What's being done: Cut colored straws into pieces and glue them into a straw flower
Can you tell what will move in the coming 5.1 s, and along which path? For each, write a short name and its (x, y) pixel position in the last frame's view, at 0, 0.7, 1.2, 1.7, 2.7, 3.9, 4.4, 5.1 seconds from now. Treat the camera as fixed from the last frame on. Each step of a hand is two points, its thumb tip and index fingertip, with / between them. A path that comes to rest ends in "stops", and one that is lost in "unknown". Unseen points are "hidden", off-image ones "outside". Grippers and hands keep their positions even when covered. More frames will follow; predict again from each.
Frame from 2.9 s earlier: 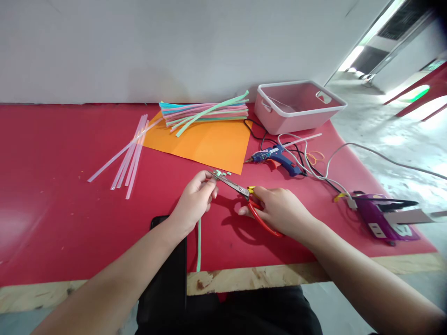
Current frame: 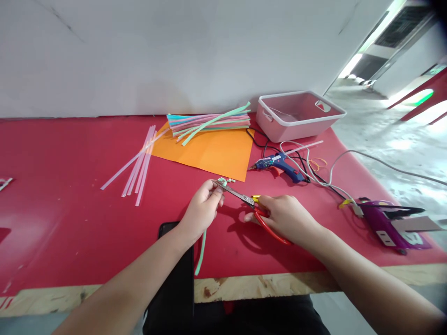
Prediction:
scissors with red and yellow handles: (254, 204) (253, 200) (251, 196) (243, 196) (229, 186) (232, 193) (241, 207) (239, 205)
left hand: (222, 188)/(222, 193) (222, 188)/(222, 192) (233, 192)/(228, 197) (244, 200)/(235, 200) (228, 188)/(218, 193) (233, 193)/(226, 196) (241, 206)/(237, 204) (239, 204)/(236, 203)
right hand: (245, 213)/(265, 215) (244, 211)/(262, 211) (249, 205)/(258, 204) (247, 211)/(251, 208) (289, 181)/(287, 181) unknown

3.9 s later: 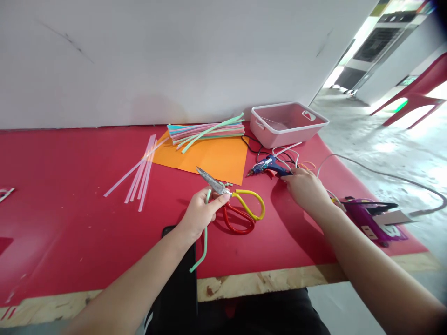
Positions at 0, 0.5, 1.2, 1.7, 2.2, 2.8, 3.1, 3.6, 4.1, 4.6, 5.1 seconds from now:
scissors with red and yellow handles: (230, 196) (239, 209) (237, 207) (231, 197) (255, 196) (252, 203) (251, 204) (250, 204) (250, 205) (247, 205) (245, 205)
left hand: (231, 196)/(225, 199) (239, 208)/(236, 206) (238, 206)/(235, 206) (231, 197)/(228, 197) (214, 190)/(217, 197) (222, 188)/(221, 193) (222, 188)/(222, 194) (222, 188)/(221, 195) (221, 189)/(221, 195) (219, 190)/(217, 195) (216, 192)/(217, 194)

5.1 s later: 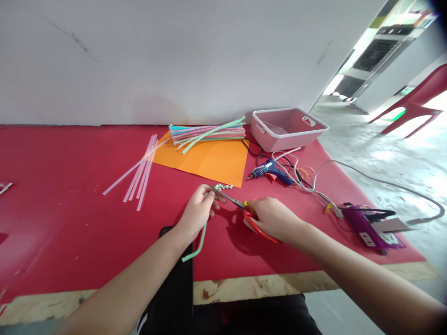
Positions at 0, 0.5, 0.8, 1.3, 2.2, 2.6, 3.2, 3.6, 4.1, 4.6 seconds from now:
right hand: (245, 215)/(255, 220) (244, 218)/(265, 222) (241, 219)/(264, 222) (235, 218)/(261, 223) (237, 218)/(257, 221) (235, 218)/(258, 224) (235, 218)/(258, 223) (236, 216)/(255, 224) (233, 213)/(245, 226) (231, 215)/(258, 223)

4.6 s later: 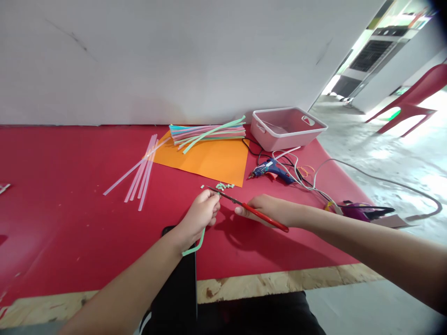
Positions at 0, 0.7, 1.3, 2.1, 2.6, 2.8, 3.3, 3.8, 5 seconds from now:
green bendy straw: (203, 234) (206, 233) (207, 230) (206, 230) (208, 229) (209, 229) (211, 227) (209, 226) (207, 226)
right hand: (233, 214)/(260, 222) (237, 213)/(255, 219) (234, 211)/(253, 221) (238, 209)/(253, 212) (236, 215)/(250, 215) (235, 213)/(250, 215) (233, 211)/(248, 221) (234, 207)/(257, 215) (232, 206)/(256, 222)

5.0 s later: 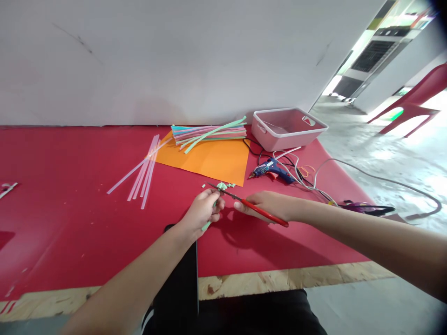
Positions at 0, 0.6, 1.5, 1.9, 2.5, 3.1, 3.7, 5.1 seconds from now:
green bendy straw: (208, 223) (207, 224) (213, 209) (213, 212) (212, 212) (218, 192) stops

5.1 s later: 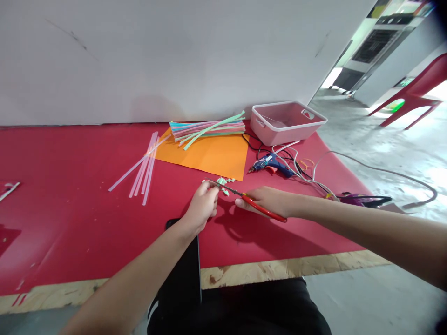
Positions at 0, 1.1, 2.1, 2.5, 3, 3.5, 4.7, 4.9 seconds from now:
right hand: (233, 203)/(252, 213) (234, 199)/(256, 207) (233, 203)/(259, 212) (236, 200)/(256, 208) (233, 206)/(250, 210) (234, 205)/(246, 213) (243, 187)/(263, 218) (241, 187)/(261, 219)

